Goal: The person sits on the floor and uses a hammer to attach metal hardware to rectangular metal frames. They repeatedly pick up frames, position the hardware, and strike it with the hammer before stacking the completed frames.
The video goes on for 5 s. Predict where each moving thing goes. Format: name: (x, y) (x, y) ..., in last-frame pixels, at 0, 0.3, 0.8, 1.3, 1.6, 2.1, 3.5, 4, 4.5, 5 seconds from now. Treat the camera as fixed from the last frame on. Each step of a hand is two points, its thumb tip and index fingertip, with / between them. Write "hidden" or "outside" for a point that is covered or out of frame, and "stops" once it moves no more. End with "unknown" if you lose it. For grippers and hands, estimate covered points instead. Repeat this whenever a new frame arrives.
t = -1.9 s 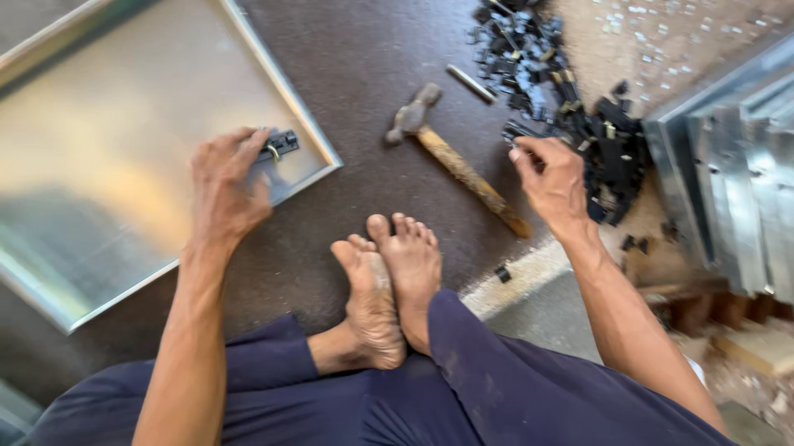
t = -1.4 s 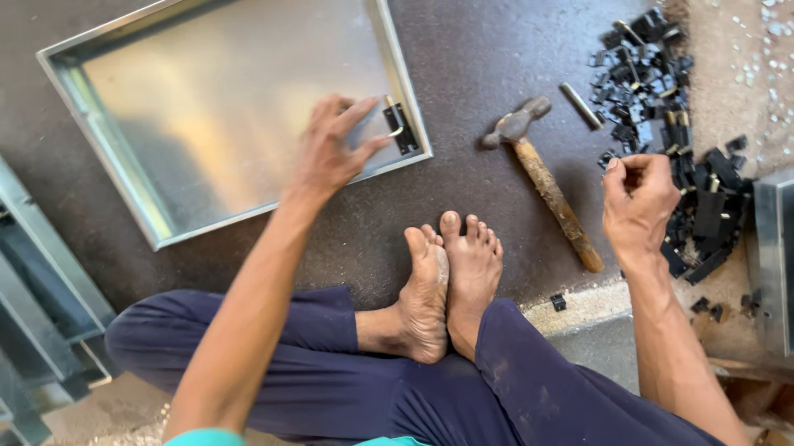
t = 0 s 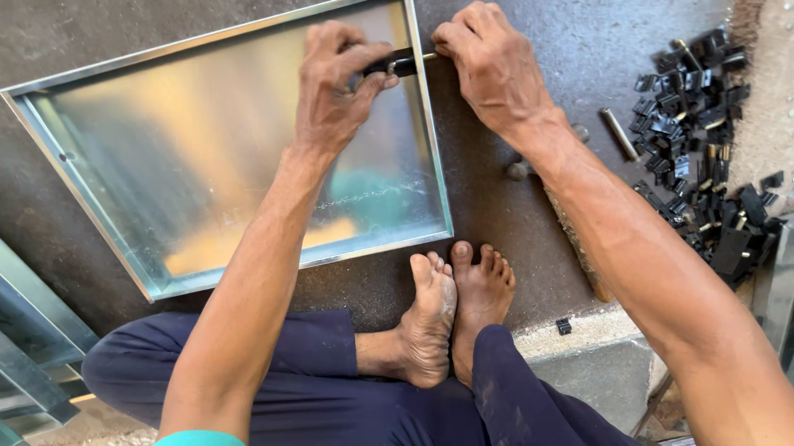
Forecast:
wooden-handled hammer: (564, 223) (564, 223) (526, 172) (561, 190) (506, 115) (505, 84) (634, 164) (595, 102) (549, 102) (603, 164)
black bolt latch: (391, 64) (401, 67) (415, 53) (413, 60) (414, 49) (416, 52) (428, 52) stops
thin steel punch rod: (619, 134) (619, 134) (619, 134) (619, 134) (619, 134) (619, 134) outside (429, 15) (439, 25) (583, 166)
left hand: (391, 82)/(384, 56) (398, 85)/(385, 61) (409, 71)/(395, 52) (407, 70)/(395, 54) (408, 66)/(394, 56) (409, 65)/(391, 62) (448, 18)/(457, 23) (427, 23)/(433, 4) (423, 39)/(434, 14) outside
right hand: (449, 45)/(447, 39) (418, 89)/(438, 90) (463, 121)/(489, 102) (556, 248)/(570, 241) (509, 180)/(518, 198) (513, 159)/(519, 186) (610, 248)/(592, 269) (608, 219)/(582, 238) (545, 188)/(559, 207) (597, 223)/(584, 254)

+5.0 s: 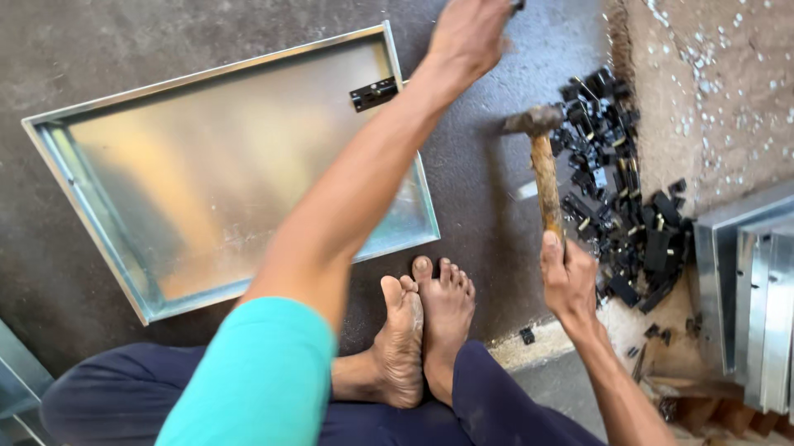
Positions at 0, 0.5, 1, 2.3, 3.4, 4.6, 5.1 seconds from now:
rectangular metal frame tray: (242, 171) (242, 171) (242, 171) (242, 171) (242, 171) (257, 227) (267, 207)
wooden-handled hammer: (546, 186) (494, 187) (709, 197) (555, 268) (555, 268) (549, 251) (457, 188)
thick steel punch: (515, 5) (372, 85) (385, 91) hidden hidden (516, 298) (516, 298)
left hand: (502, 38)/(500, 7) (375, 88)/(377, 62) (378, 94)/(387, 77) (401, 160)/(409, 124) (360, 177)/(348, 161) (368, 278)/(355, 276) (365, 107)/(355, 101)
right hand: (551, 235)/(548, 265) (509, 237)/(516, 255) (537, 212)/(522, 220) (582, 237)/(590, 233) (522, 259)/(519, 246) (555, 280)/(578, 279) (482, 249)/(486, 258)

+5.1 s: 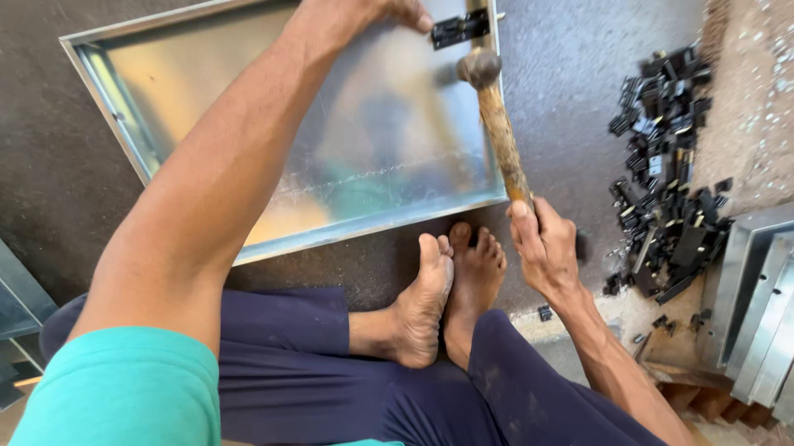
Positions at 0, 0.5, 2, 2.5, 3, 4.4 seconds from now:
rectangular metal frame tray: (304, 114) (309, 121) (309, 121) (309, 121) (309, 121) (205, 89)
wooden-handled hammer: (502, 142) (501, 136) (553, 116) (663, 134) (499, 119) (538, 171)
black bolt latch: (460, 28) (460, 28) (460, 28) (460, 28) (460, 28) outside
left hand: (428, 29)/(416, 21) (431, 32)/(429, 22) (438, 36)/outside unknown
right hand: (518, 209)/(515, 220) (512, 193)/(510, 219) (543, 207)/(532, 225) (560, 200)/(538, 220) (531, 196)/(528, 183) (427, 206)/(434, 191)

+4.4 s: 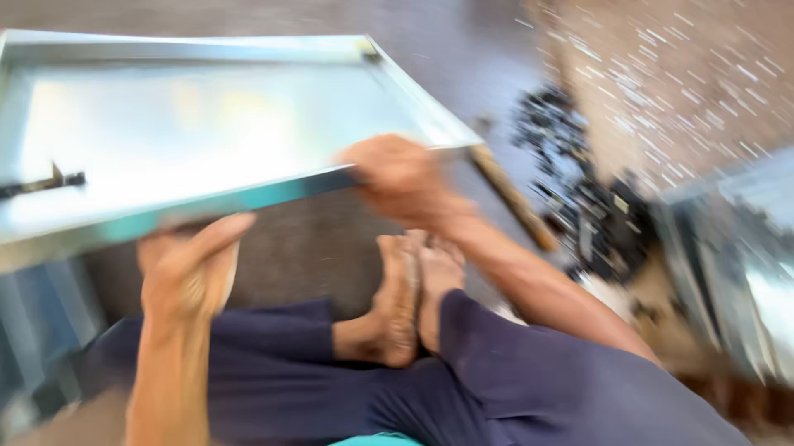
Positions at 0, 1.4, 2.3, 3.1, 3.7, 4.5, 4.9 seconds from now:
rectangular metal frame tray: (198, 130) (248, 108) stops
wooden-handled hammer: (506, 192) (506, 192) (506, 192) (506, 192) (502, 190) (434, 165) (566, 150)
black bolt latch: (43, 185) (174, 167) stops
black bolt latch: hidden (325, 138) (359, 127) (363, 118) (372, 121) (371, 127) (374, 116)
left hand: (218, 211)/(166, 154) (322, 162)/(318, 129) (346, 137)/(354, 130) (360, 135)/(353, 123) (369, 134)/(360, 129) (369, 134)/(360, 137) (394, 151)/(394, 135)
right hand: (356, 178)/(353, 159) (526, 196)/(530, 194) (395, 112)/(388, 101) (380, 127)/(388, 127) (502, 195)/(515, 196) (432, 182)/(446, 199) (543, 177)/(539, 205)

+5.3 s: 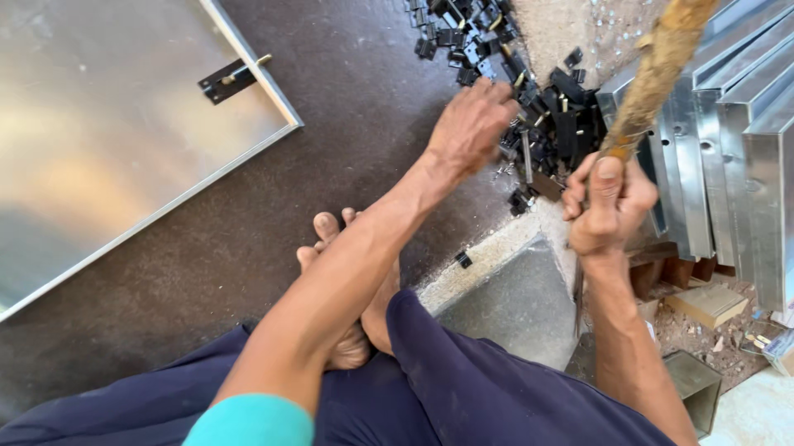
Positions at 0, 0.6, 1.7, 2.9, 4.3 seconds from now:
wooden-handled hammer: (655, 74) (623, 145) (328, 92) (511, 126) (349, 160)
thin steel punch rod: (527, 159) (498, 113) (234, 30) (487, 213) (487, 213)
thick steel punch: (546, 187) hidden hidden (233, 38) (206, 48)
left hand: (492, 130)/(509, 121) (472, 120)/(478, 109) (239, 49)/(242, 25) (279, 79)/(266, 44) (220, 52)/(212, 30)
right hand: (610, 164)/(581, 183) (588, 184)/(572, 197) (382, 169)/(413, 188) (510, 202)/(501, 229) (378, 202)/(394, 205)

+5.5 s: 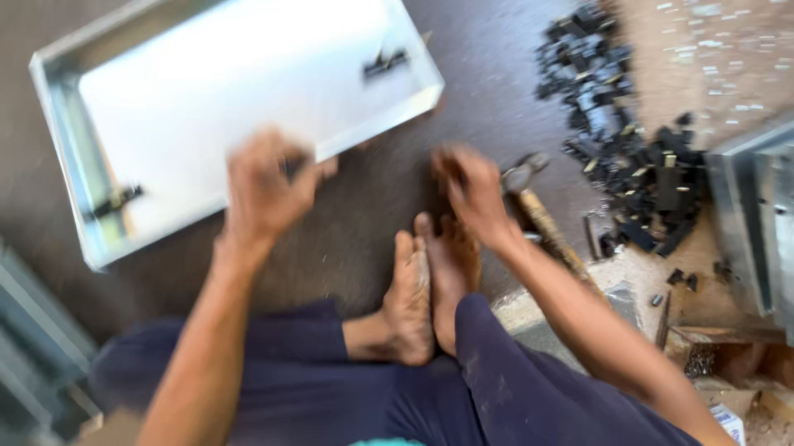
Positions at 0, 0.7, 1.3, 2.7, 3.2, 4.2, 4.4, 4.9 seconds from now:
rectangular metal frame tray: (236, 105) (225, 136) (179, 132) (179, 132) (179, 132) (176, 122) (232, 164) hidden
wooden-handled hammer: (548, 229) (540, 222) (440, 151) (440, 150) (452, 127) (504, 171) (504, 171) hidden
black bolt latch: (115, 202) (152, 210) (152, 210) (152, 210) (152, 210) (152, 210) (182, 226) hidden
black bolt latch: (386, 64) (368, 84) (368, 84) (368, 84) (368, 84) (368, 84) (416, 153) outside
left hand: (331, 164)/(308, 161) (355, 168)/(339, 167) (355, 171)/(342, 172) (376, 64)/(362, 61) (370, 69)/(362, 62) (377, 143)/(368, 160) (332, 212)/(336, 222) outside
right hand: (446, 165)/(441, 154) (547, 261)/(574, 248) (466, 204)/(471, 217) (465, 197)/(478, 218) (478, 193)/(483, 215) (406, 174)/(412, 141) (431, 208)/(433, 196) outside

